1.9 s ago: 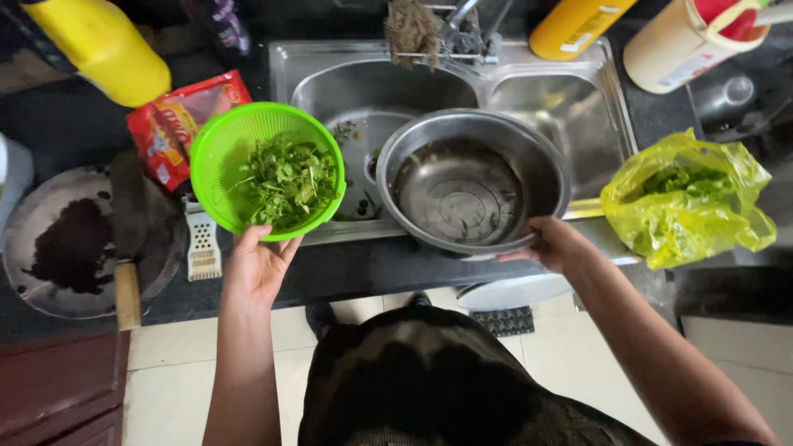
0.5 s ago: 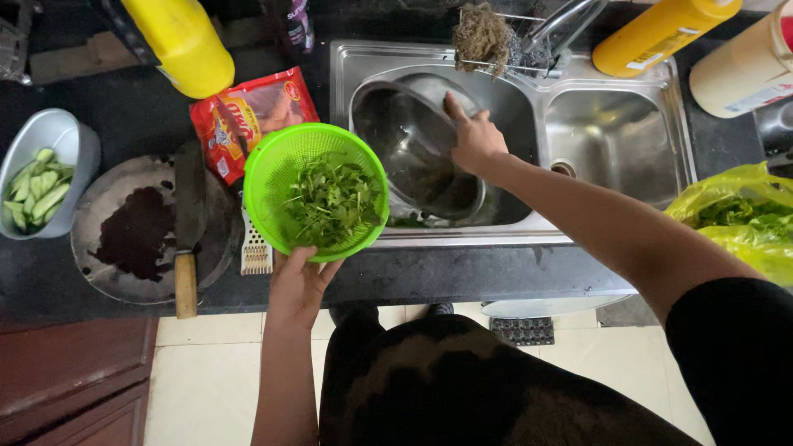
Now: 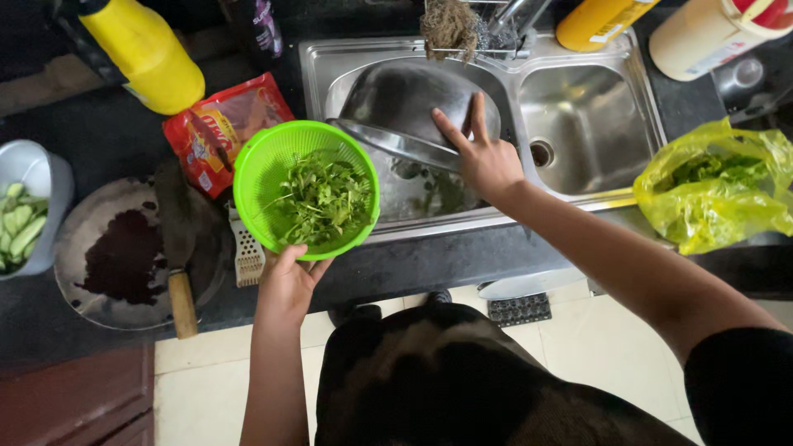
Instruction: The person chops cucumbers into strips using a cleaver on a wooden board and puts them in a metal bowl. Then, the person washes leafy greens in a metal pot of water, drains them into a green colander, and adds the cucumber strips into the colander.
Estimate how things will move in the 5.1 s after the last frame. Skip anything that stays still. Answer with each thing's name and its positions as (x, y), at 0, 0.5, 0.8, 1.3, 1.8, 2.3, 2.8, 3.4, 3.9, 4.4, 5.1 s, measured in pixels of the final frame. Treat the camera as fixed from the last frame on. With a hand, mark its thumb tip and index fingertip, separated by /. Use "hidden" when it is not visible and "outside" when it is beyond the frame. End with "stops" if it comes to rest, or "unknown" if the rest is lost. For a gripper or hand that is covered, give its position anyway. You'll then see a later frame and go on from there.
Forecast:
green plastic colander: (306, 190) (309, 197) (332, 210) (347, 261) (343, 258) (310, 270) (286, 275) (356, 263) (346, 276) (311, 279) (311, 279)
large round metal basin: (415, 118) (470, 170) (429, 256) (365, 295) stops
oval metal bowl of cucumber strips: (25, 208) (25, 208) (25, 208) (25, 208) (25, 208) (25, 208) (25, 208) (25, 208) (20, 233) (77, 223) (166, 244)
bunch of leafy greens: (323, 198) (324, 205) (349, 221) (356, 271) (348, 268) (320, 281) (299, 285) (347, 272) (339, 276) (300, 276) (302, 280)
left hand: (304, 248)/(282, 216) (281, 256)/(281, 219) (283, 252)/(301, 237) (306, 303)/(308, 277) (294, 296)/(301, 268) (261, 301)/(272, 278) (241, 302)/(252, 276) (32, 304)/(27, 306) (24, 287)/(31, 282) (50, 300)/(54, 279) (124, 308)/(128, 302)
right hand: (475, 157)/(437, 112) (529, 229)/(553, 180) (484, 316)/(494, 305) (441, 319)/(486, 301) (352, 316)/(353, 311) (433, 191)/(443, 175) (354, 247)/(352, 238) (384, 300)/(391, 294) (357, 315)/(364, 311) (286, 312)/(336, 258) (302, 297)/(305, 263)

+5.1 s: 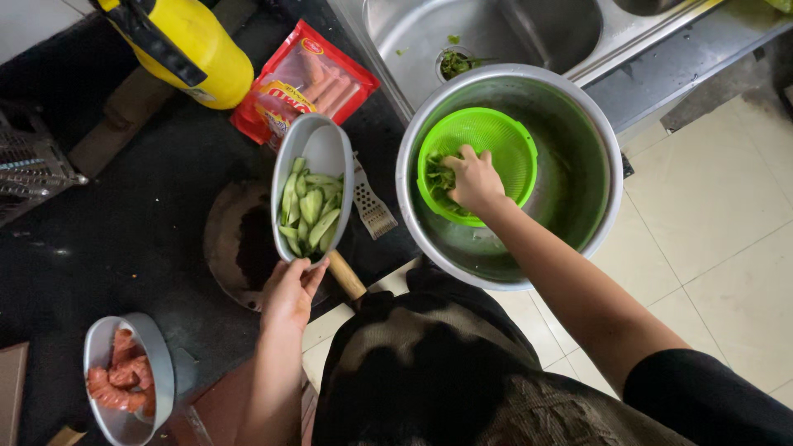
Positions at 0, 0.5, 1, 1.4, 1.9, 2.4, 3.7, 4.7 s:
oval metal bowl of cucumber strips: (312, 190) (337, 182) (380, 176) (322, 177) (309, 187) (300, 188) (300, 188) (329, 193)
bunch of leafy greens: (449, 177) (481, 162) (539, 127) (496, 146) (486, 147) (487, 153) (496, 169) (525, 131)
left hand: (305, 262)/(305, 256) (315, 255)/(314, 250) (337, 245)/(342, 234) (302, 244)/(303, 239) (285, 244)/(286, 238) (322, 201)/(316, 192) (425, 104)/(412, 78) (332, 244)/(270, 177)
right hand: (455, 195)/(443, 160) (482, 168)/(487, 143) (527, 132)/(539, 110) (491, 151)/(499, 130) (480, 152)/(486, 130) (483, 160)/(493, 138) (498, 173)/(511, 148) (514, 132)/(526, 109)

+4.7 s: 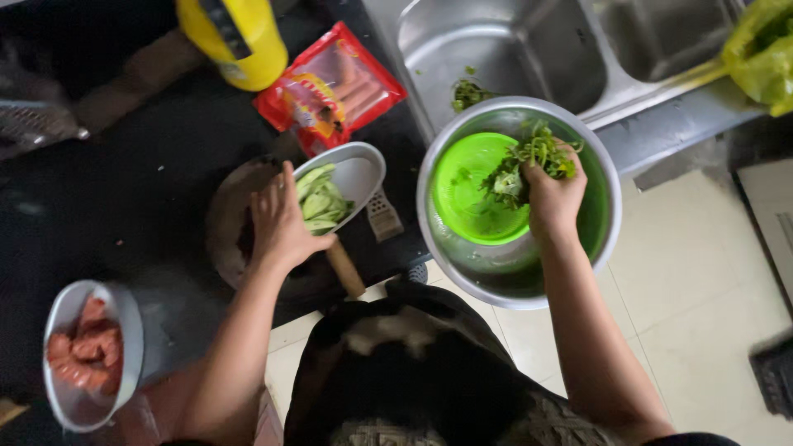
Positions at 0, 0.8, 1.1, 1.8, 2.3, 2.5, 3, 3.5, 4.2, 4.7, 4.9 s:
oval metal bowl of cucumber strips: (332, 190) (330, 197) (336, 197) (317, 199) stops
bunch of leafy greens: (529, 161) (350, 182) (349, 186) (339, 184) (346, 184) (342, 186) (352, 178) stops
left hand: (332, 240)/(283, 162) (329, 246)/(279, 173) (330, 250)/(281, 174) (338, 239)/(284, 173) (299, 185)/(303, 170) (303, 182)/(305, 174) (365, 220)/(342, 151) (384, 206)/(354, 131) (378, 206)/(365, 147) (369, 220)/(346, 172) (348, 228)/(322, 185)
right hand: (527, 158)/(540, 140) (348, 200)/(331, 169) (353, 191)/(337, 169) (338, 193)/(322, 150) (352, 168)/(335, 153) (349, 180)/(340, 169) (494, 179)/(491, 173) (513, 206)/(518, 201) (502, 217)/(504, 219) (455, 198)/(459, 192) (453, 195)/(452, 191)

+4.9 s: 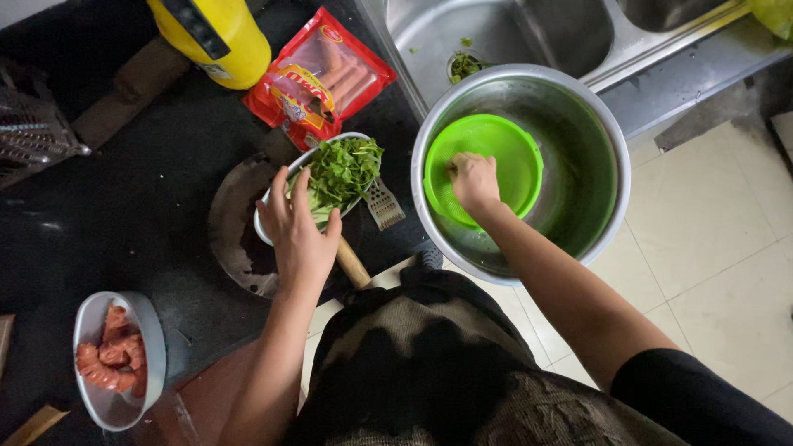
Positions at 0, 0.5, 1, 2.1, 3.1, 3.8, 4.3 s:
left hand: (336, 213)/(304, 171) (298, 237)/(267, 204) (290, 243)/(267, 217) (310, 184)/(304, 175) (366, 215)/(363, 202) (348, 179)/(342, 172) (359, 205)/(355, 199)
right hand: (450, 173)/(449, 169) (368, 162)/(382, 152) (324, 178)/(321, 169) (391, 144)/(353, 157) (398, 144)/(328, 155) (401, 155)/(331, 172) (371, 194)/(381, 167)

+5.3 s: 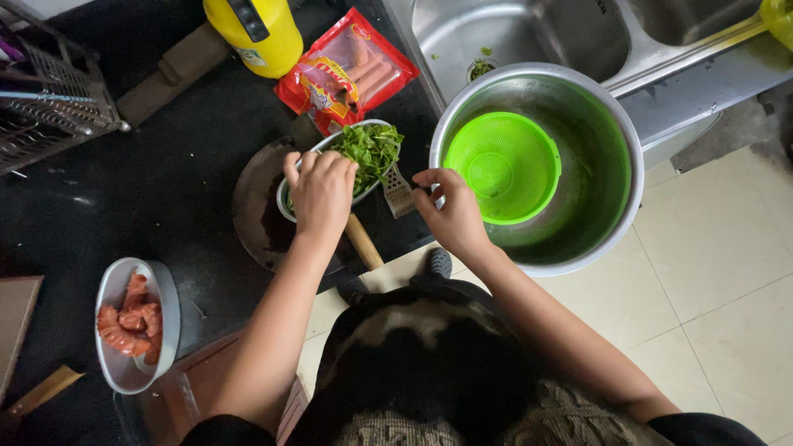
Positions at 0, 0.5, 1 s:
left hand: (354, 165)/(349, 166) (347, 179)/(352, 170) (348, 182)/(346, 173)
right hand: (416, 194)/(417, 180) (375, 198)/(359, 168) (365, 193)/(367, 188)

